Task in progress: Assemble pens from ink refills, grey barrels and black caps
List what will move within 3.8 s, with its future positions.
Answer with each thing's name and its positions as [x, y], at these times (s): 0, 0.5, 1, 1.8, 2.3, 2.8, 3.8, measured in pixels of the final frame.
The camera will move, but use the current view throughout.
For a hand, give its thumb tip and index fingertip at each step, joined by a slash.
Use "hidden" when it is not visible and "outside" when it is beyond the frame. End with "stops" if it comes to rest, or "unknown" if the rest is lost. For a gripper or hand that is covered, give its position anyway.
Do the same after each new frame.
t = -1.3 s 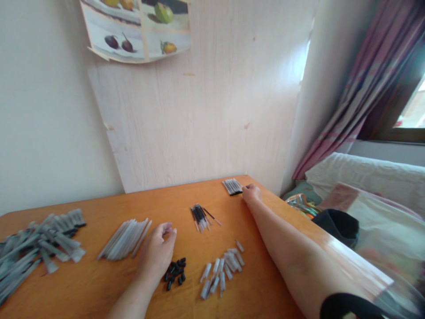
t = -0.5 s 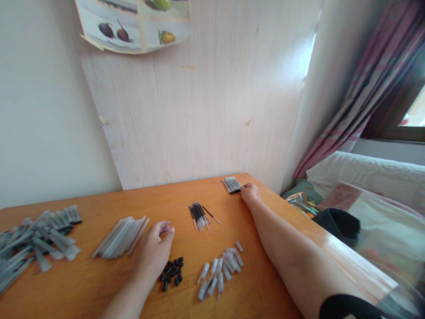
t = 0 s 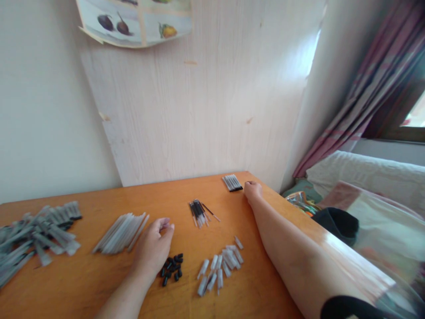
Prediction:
translucent grey pen barrel: [139, 232] [139, 232] [139, 232] [137, 228] [135, 225] [160, 231] [167, 224]
left hand: [172, 225]/[169, 222] [172, 225]/[170, 221] [172, 225]/[172, 221] [164, 227]/[161, 221] [153, 233]/[152, 226] [154, 235]/[157, 233] [169, 218]/[173, 221]
right hand: [247, 185]/[245, 187] [250, 184]/[247, 186] [249, 189]/[246, 189] [239, 197]/[238, 198] [236, 197]/[235, 197] unknown

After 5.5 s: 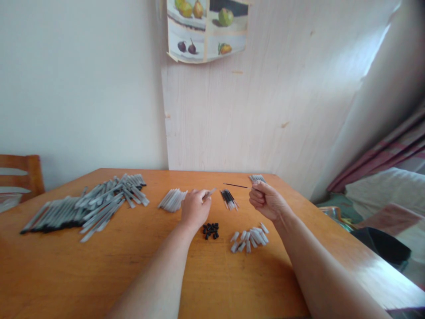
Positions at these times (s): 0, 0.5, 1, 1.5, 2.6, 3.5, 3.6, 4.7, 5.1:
translucent grey pen barrel: [207, 195] [207, 196] [210, 201] [215, 203] [211, 199] [212, 199] [212, 199] [216, 202] [217, 202]
thin black ink refill: [238, 186] [235, 192] [228, 199] [223, 201] hidden hidden hidden hidden hidden
small black end cap: hidden hidden hidden hidden [218, 223] [225, 211] [227, 206] [228, 200] [228, 200]
left hand: [210, 199]/[211, 196] [206, 200]/[209, 196] [210, 203]/[214, 199] [216, 205]/[220, 202] [212, 201]/[214, 198] [213, 202]/[215, 199] [213, 203]/[216, 199] [217, 204]/[220, 202] [218, 204]/[221, 203]
right hand: [255, 186]/[258, 189] [252, 190]/[253, 190] [248, 193]/[250, 193] [243, 190]/[246, 196] [228, 223]/[217, 224] [230, 216]/[225, 216] [231, 212]/[227, 211] [232, 203]/[231, 201] [232, 203]/[230, 201]

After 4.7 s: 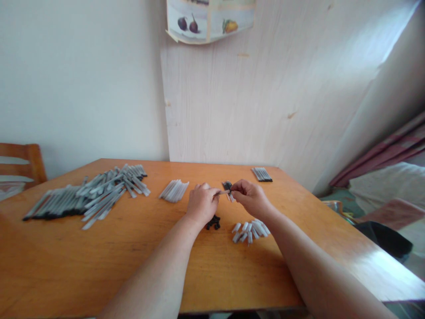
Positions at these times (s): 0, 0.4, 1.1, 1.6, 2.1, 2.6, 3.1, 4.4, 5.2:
translucent grey pen barrel: [218, 193] [219, 194] [220, 194] [222, 196] [222, 196] [223, 198] [223, 197] [227, 196] [227, 199]
small black end cap: [230, 191] [230, 192] [232, 191] [233, 191] [236, 190] [237, 190] [237, 190] [237, 184] [237, 185]
left hand: [219, 195]/[221, 193] [220, 196]/[222, 194] [220, 197]/[223, 195] [222, 198]/[225, 197] [225, 199]/[227, 197] [226, 201]/[229, 200] [225, 199]/[228, 197] [229, 194]/[231, 202] [230, 194]/[232, 202]
right hand: [234, 194]/[233, 192] [234, 194]/[232, 193] [234, 194]/[233, 192] [234, 191]/[236, 194] [238, 186]/[235, 189] [235, 187]/[241, 197] [239, 183]/[239, 194] [240, 184]/[237, 189] [240, 184]/[240, 189]

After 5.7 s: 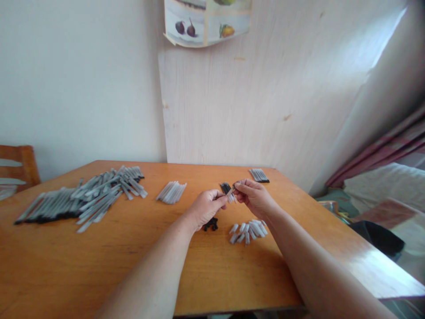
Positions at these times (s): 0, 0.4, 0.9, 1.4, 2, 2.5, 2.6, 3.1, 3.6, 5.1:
translucent grey pen barrel: [225, 198] [225, 197] [226, 197] [225, 200] [219, 196] [219, 194] [218, 193] [212, 189] [205, 185] [208, 189]
small black end cap: [234, 186] [235, 184] [235, 186] [234, 186] [226, 181] [225, 179] [225, 178] [212, 171] [195, 172] [194, 179]
translucent grey pen cap: hidden hidden hidden hidden [235, 228] [233, 227] [232, 226] [228, 213] [223, 205] [224, 199]
left hand: [228, 198]/[228, 203] [228, 195]/[230, 203] [230, 199]/[228, 205] [231, 202]/[226, 206] [225, 194]/[221, 198] [224, 193]/[221, 197] [224, 193]/[220, 196] [217, 186]/[214, 190] [211, 183]/[207, 186] [214, 186]/[211, 190]
right hand: [238, 185]/[238, 190] [239, 183]/[238, 188] [238, 185]/[237, 189] [237, 185]/[238, 190] [241, 218]/[238, 217] [239, 231]/[235, 228] [237, 230]/[234, 228] [230, 214]/[229, 216] [223, 207]/[224, 211] [225, 201]/[226, 206]

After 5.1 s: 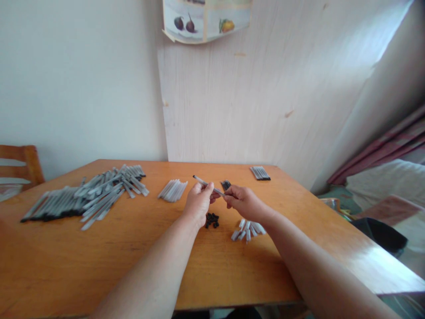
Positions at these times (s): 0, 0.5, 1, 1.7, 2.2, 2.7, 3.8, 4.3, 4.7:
translucent grey pen barrel: [209, 187] [211, 187] [210, 185] [211, 182] [217, 182] [218, 189] [248, 177] [270, 172] [273, 171]
small black end cap: [195, 176] [196, 176] [194, 175] [197, 167] [224, 169] [233, 190] hidden hidden hidden
translucent grey pen cap: [225, 197] [226, 198] [223, 195] [224, 195] hidden hidden [236, 171] [264, 164] [267, 164]
left hand: [214, 183]/[212, 188] [217, 183]/[213, 188] [215, 182]/[212, 187] [217, 182]/[215, 183] [220, 189]/[221, 184] [215, 192]/[218, 189] [206, 191]/[204, 187] stops
right hand: [226, 198]/[227, 203] [228, 199]/[229, 205] [226, 197]/[227, 202] [227, 192]/[227, 198] [238, 182]/[235, 185] [235, 189]/[234, 193] [257, 182]/[256, 185] [277, 178]/[274, 180] [279, 177]/[277, 179]

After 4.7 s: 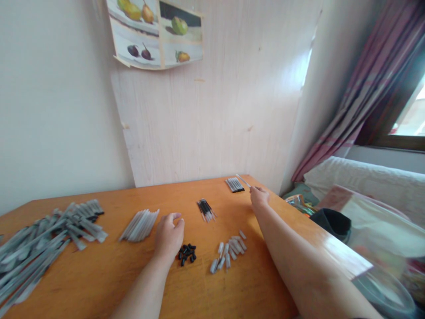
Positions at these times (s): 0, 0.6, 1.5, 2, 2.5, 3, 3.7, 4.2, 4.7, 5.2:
left hand: [180, 219]/[180, 216] [182, 219]/[181, 217] [183, 219]/[181, 218] [182, 219]/[181, 218] [182, 219]/[181, 218] [182, 219]/[181, 218] [182, 220]/[182, 218] [182, 221]/[182, 218] [172, 224]/[167, 220] [169, 228]/[167, 225]
right hand: [251, 189]/[250, 190] [245, 185]/[245, 186] [242, 189]/[242, 189] [246, 187]/[244, 189] [243, 189]/[241, 190] [245, 188]/[243, 189] [246, 189]/[243, 191] [245, 195]/[244, 196] stops

